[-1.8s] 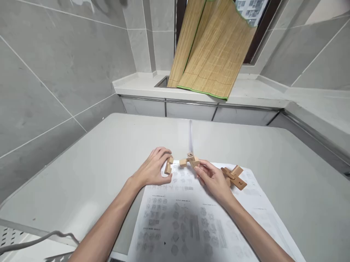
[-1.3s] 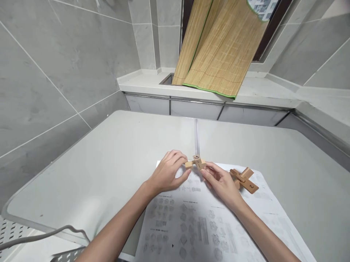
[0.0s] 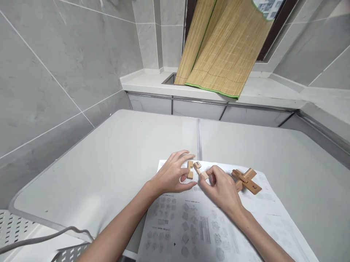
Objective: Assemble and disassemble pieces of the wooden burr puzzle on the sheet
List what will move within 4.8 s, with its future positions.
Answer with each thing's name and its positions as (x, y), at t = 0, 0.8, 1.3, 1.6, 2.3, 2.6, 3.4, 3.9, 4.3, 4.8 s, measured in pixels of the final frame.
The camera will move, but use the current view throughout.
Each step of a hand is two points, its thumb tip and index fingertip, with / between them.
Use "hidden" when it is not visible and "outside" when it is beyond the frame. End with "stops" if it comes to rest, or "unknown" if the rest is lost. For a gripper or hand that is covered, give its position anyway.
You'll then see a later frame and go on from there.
small light notched wooden piece: (190, 170) (192, 165) (186, 168) (185, 167) hidden hidden hidden (179, 163) stops
small light notched wooden piece with mark: (201, 171) (190, 173) (191, 168) (190, 167) (184, 167) (183, 167) (185, 163) (186, 160) stops
flat wooden slat with oblong slot: (246, 178) (246, 178) (246, 178) (246, 178) (246, 178) (259, 172) (236, 176) (216, 186) (207, 178) (203, 173)
brown notched wooden slat with mark: (249, 183) (249, 183) (249, 183) (249, 183) (249, 183) (257, 183) (226, 179) (225, 197) (214, 181) (208, 169)
brown notched wooden slat: (240, 176) (240, 176) (240, 176) (240, 176) (240, 176) (234, 177) (220, 180) (218, 193) (206, 183) (204, 173)
left hand: (194, 181)/(182, 182) (200, 187)/(196, 166) (190, 174)/(196, 171) (193, 176)/(192, 170) (185, 169)/(193, 160) (184, 167)/(191, 159) (203, 180)/(206, 168) (219, 219)/(226, 173) (220, 202)/(208, 162) (216, 196)/(204, 157)
right hand: (203, 176)/(212, 181) (196, 175)/(201, 179) (210, 163)/(207, 176) (236, 156)/(225, 165) (226, 160)/(226, 164) (234, 158)/(229, 162) (206, 172)/(197, 177) (200, 198)/(199, 203) (199, 194)/(191, 187) (212, 169)/(216, 183)

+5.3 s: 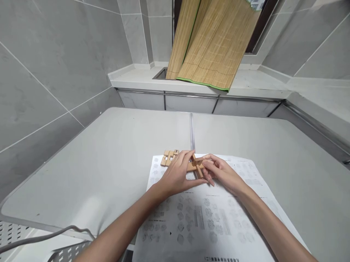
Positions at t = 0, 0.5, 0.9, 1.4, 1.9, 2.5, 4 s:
brown notched wooden slat with mark: (197, 162) (199, 163) (195, 170) (198, 166) (197, 168) (200, 172) (198, 169)
brown notched wooden slat: (197, 168) (198, 169) (195, 161) (198, 156) (198, 155) (202, 160) (189, 172)
left hand: (208, 184)/(199, 153) (207, 185)/(200, 156) (201, 168)/(202, 158) (202, 173)/(198, 152) (203, 178)/(196, 151) (206, 185)/(200, 152) (203, 180)/(194, 152)
right hand: (202, 160)/(200, 163) (203, 162)/(203, 167) (203, 161)/(202, 166) (207, 162)/(206, 162) (205, 161)/(204, 161) (213, 158)/(199, 151) (204, 160)/(201, 163)

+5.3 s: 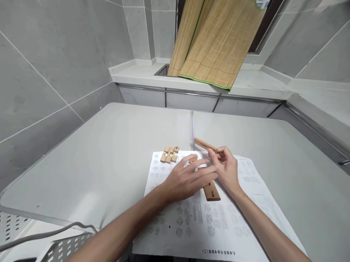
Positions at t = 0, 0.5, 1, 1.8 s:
flat wooden slat with oblong slot: (207, 146) (203, 166) (193, 169) (188, 169)
brown notched wooden slat with mark: (211, 189) (193, 166) (187, 166) (181, 166)
brown notched wooden slat: (194, 160) (187, 159) (182, 160) (174, 161)
left hand: (201, 175)/(217, 178) (188, 155)/(185, 163) (183, 155)/(189, 154) (158, 138)/(162, 139)
right hand: (209, 152)/(214, 158) (205, 151)/(208, 165) (199, 160)/(199, 163) (188, 183)/(189, 155)

